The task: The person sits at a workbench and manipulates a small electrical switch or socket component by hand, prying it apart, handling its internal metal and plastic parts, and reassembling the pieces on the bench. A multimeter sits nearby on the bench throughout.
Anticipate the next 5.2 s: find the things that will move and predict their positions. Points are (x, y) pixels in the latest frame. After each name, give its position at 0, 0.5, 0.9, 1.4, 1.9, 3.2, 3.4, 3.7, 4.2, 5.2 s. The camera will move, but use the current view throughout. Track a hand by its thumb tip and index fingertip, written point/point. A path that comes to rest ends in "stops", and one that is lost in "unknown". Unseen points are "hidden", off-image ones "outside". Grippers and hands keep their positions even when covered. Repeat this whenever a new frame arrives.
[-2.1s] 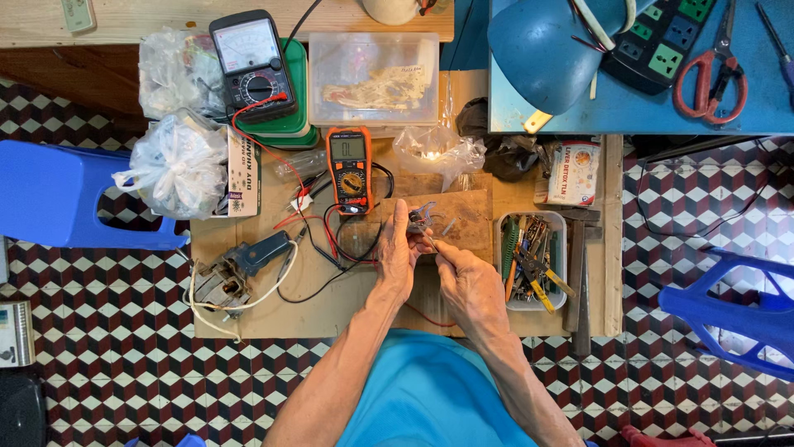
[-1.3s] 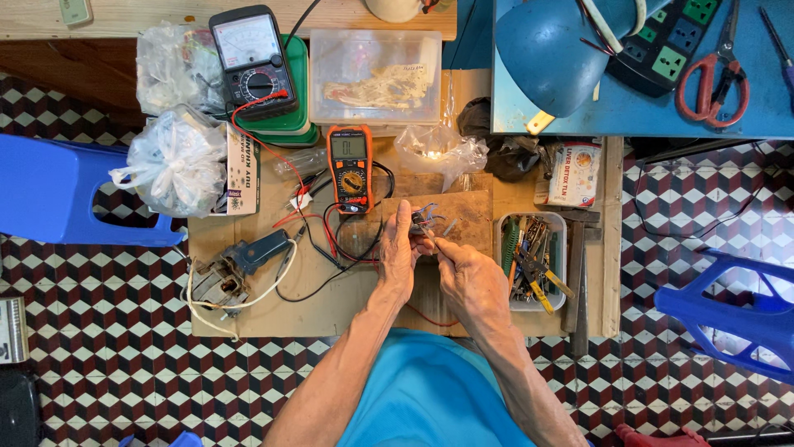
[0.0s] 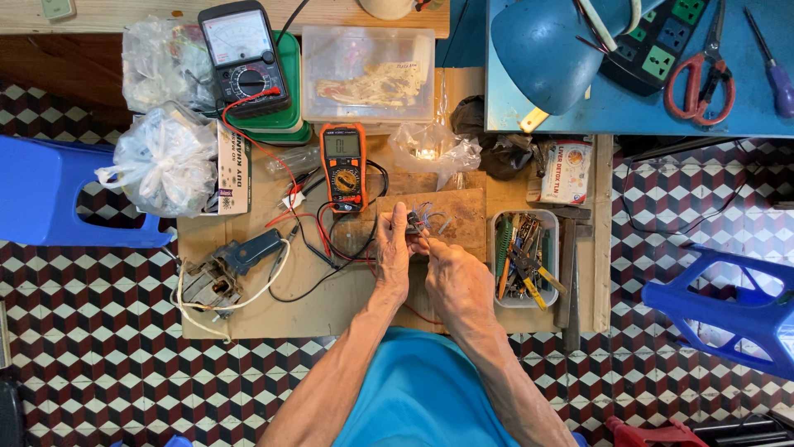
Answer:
small switch with blue wires: (413, 223) (414, 225) (433, 232) (435, 226) (407, 214) (427, 222) (429, 222) (422, 226) (423, 224) (409, 227)
thin knife with orange handle: (454, 268) (458, 277) (461, 278) (464, 288) (496, 271) (456, 258) (458, 258) (465, 256) (460, 260) (456, 268)
left hand: (396, 207)/(406, 219) (395, 211)/(414, 212) (428, 240)/(426, 216) (439, 243)/(431, 220) (415, 231)/(402, 198) (427, 244)/(415, 203) (429, 243)/(416, 209) (421, 247)/(421, 208) (414, 237)/(416, 206) (391, 222)/(406, 212)
right hand: (433, 256)/(429, 247) (433, 258)/(433, 237) (455, 269)/(444, 268) (458, 264)/(445, 269) (468, 259)/(464, 254) (421, 237)/(434, 219) (423, 236)/(438, 220) (452, 229)/(442, 213) (436, 240)/(430, 225) (440, 264)/(431, 240)

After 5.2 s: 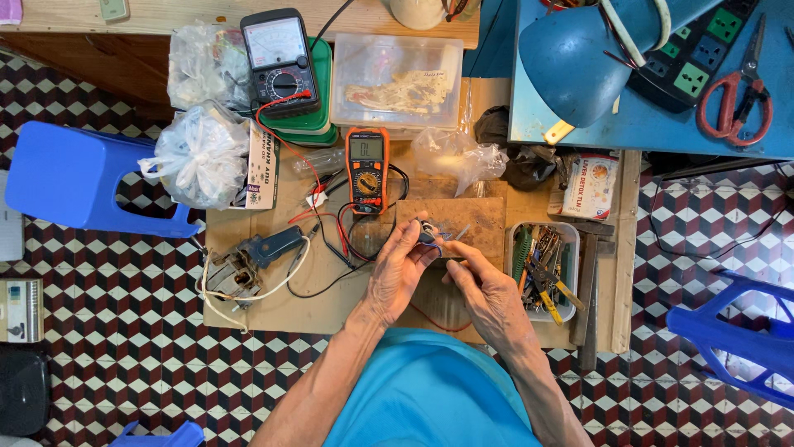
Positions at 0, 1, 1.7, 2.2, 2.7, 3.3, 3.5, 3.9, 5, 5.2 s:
left hand: (409, 226)/(424, 217) (413, 226)/(439, 214) (413, 229)/(434, 216) (422, 231)/(432, 220) (424, 230)/(437, 220) (430, 230)/(438, 219) (432, 229)/(440, 219) (431, 233)/(444, 225) (424, 229)/(438, 219) (425, 230)/(439, 222)
right hand: (455, 271)/(447, 246) (438, 273)/(441, 235) (436, 274)/(442, 236) (454, 259)/(443, 237) (457, 260)/(446, 237) (459, 259)/(446, 239) (455, 261)/(447, 241) (450, 261)/(448, 239) (451, 259)/(446, 231) (452, 260)/(446, 232)

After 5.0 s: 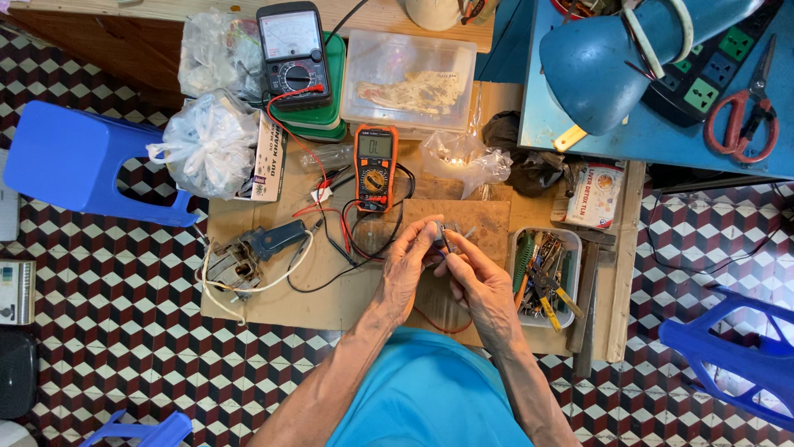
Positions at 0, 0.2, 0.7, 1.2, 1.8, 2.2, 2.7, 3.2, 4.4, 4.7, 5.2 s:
small switch with blue wires: (442, 238) (442, 239) (440, 238) (439, 231) (441, 242) (439, 243) (438, 234) (446, 239) (443, 241) (424, 231) (444, 233)
thin knife with orange handle: (464, 286) (464, 287) hidden hidden (470, 294) (467, 286) (466, 283) (473, 288) (473, 285) (478, 291) (485, 283)
left hand: (428, 229)/(441, 220) (429, 230)/(442, 223) (430, 232)/(442, 223) (436, 244)/(427, 213) (440, 257)/(435, 228) (435, 258)/(429, 230) (444, 254)/(432, 230) (417, 228)/(448, 230) (427, 234)/(442, 224) (409, 223)/(423, 220) (431, 243)/(439, 217)
right hand: (454, 260)/(450, 232) (454, 261)/(450, 234) (448, 260)/(449, 232) (449, 260)/(453, 228) (457, 272)/(456, 252) (452, 270)/(453, 241) (456, 274)/(452, 245) (466, 276)/(457, 245) (460, 269)/(454, 243) (467, 272)/(464, 247) (449, 252)/(453, 233)

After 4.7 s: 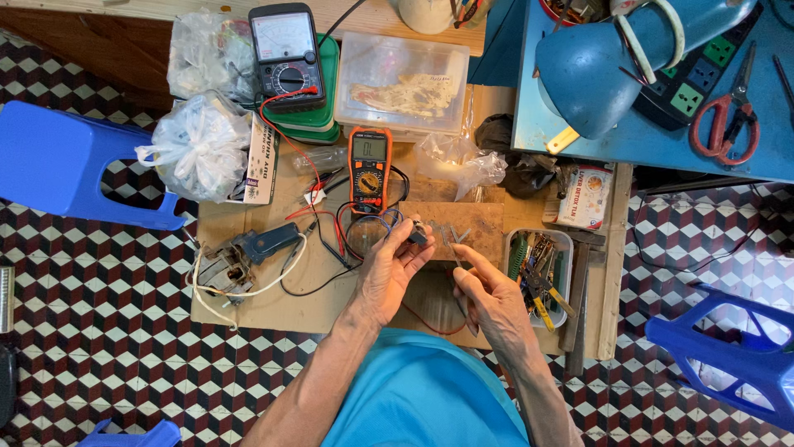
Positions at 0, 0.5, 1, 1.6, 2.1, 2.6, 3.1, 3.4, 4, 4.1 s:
small switch with blue wires: (418, 232) (438, 234) (438, 235) (422, 225) (427, 231) stops
thin knife with orange handle: (471, 292) (479, 284) (483, 284) (493, 277) (471, 274) (459, 286) (456, 293) (456, 298) stops
left hand: (403, 225)/(416, 222) (425, 245)/(433, 219) (423, 244)/(431, 218) (404, 228)/(419, 210) (408, 233)/(422, 218) (414, 233)/(413, 221) (417, 232)/(417, 225) (420, 231)/(420, 228) stops
right hand: (461, 273)/(458, 248) (443, 254)/(446, 234) (446, 258)/(455, 242) (461, 249)/(474, 229) (459, 266)/(455, 232) (450, 273)/(440, 243) (449, 268)/(443, 238) stops

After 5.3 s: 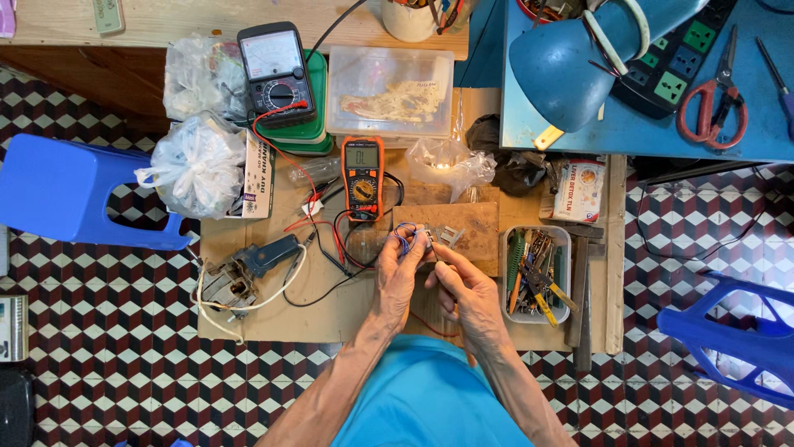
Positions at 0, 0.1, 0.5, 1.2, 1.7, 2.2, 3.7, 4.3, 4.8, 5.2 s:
thin knife with orange handle: (453, 300) (451, 301) (447, 288) (473, 301) (461, 284) (461, 289) (465, 298) (477, 299) (464, 290) (459, 287)
left hand: (421, 237)/(421, 231) (420, 238)/(420, 231) (420, 240)/(416, 233) (408, 234)/(415, 217) (410, 230)/(420, 227) (409, 223)/(424, 234) (421, 238)/(432, 238) (400, 233)/(416, 231) stops
right hand: (443, 269)/(436, 246) (441, 269)/(435, 246) (434, 271)/(436, 246) (469, 260)/(461, 240) (455, 264)/(447, 238) (455, 264)/(445, 241) (453, 267)/(447, 251) (462, 257)/(458, 240) (447, 271)/(443, 242) (445, 272)/(443, 245)

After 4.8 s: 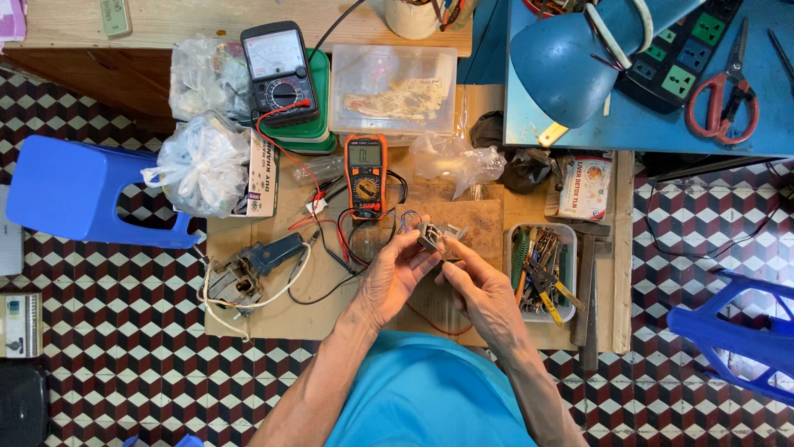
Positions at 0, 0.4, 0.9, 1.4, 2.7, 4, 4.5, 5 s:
thin knife with orange handle: (468, 288) (463, 285) (462, 283) (461, 289) (460, 292) (466, 308) stops
left hand: (410, 233)/(424, 220) (410, 231)/(424, 219) (414, 238)/(425, 220) (420, 241)/(425, 221) (429, 246)/(437, 237) stops

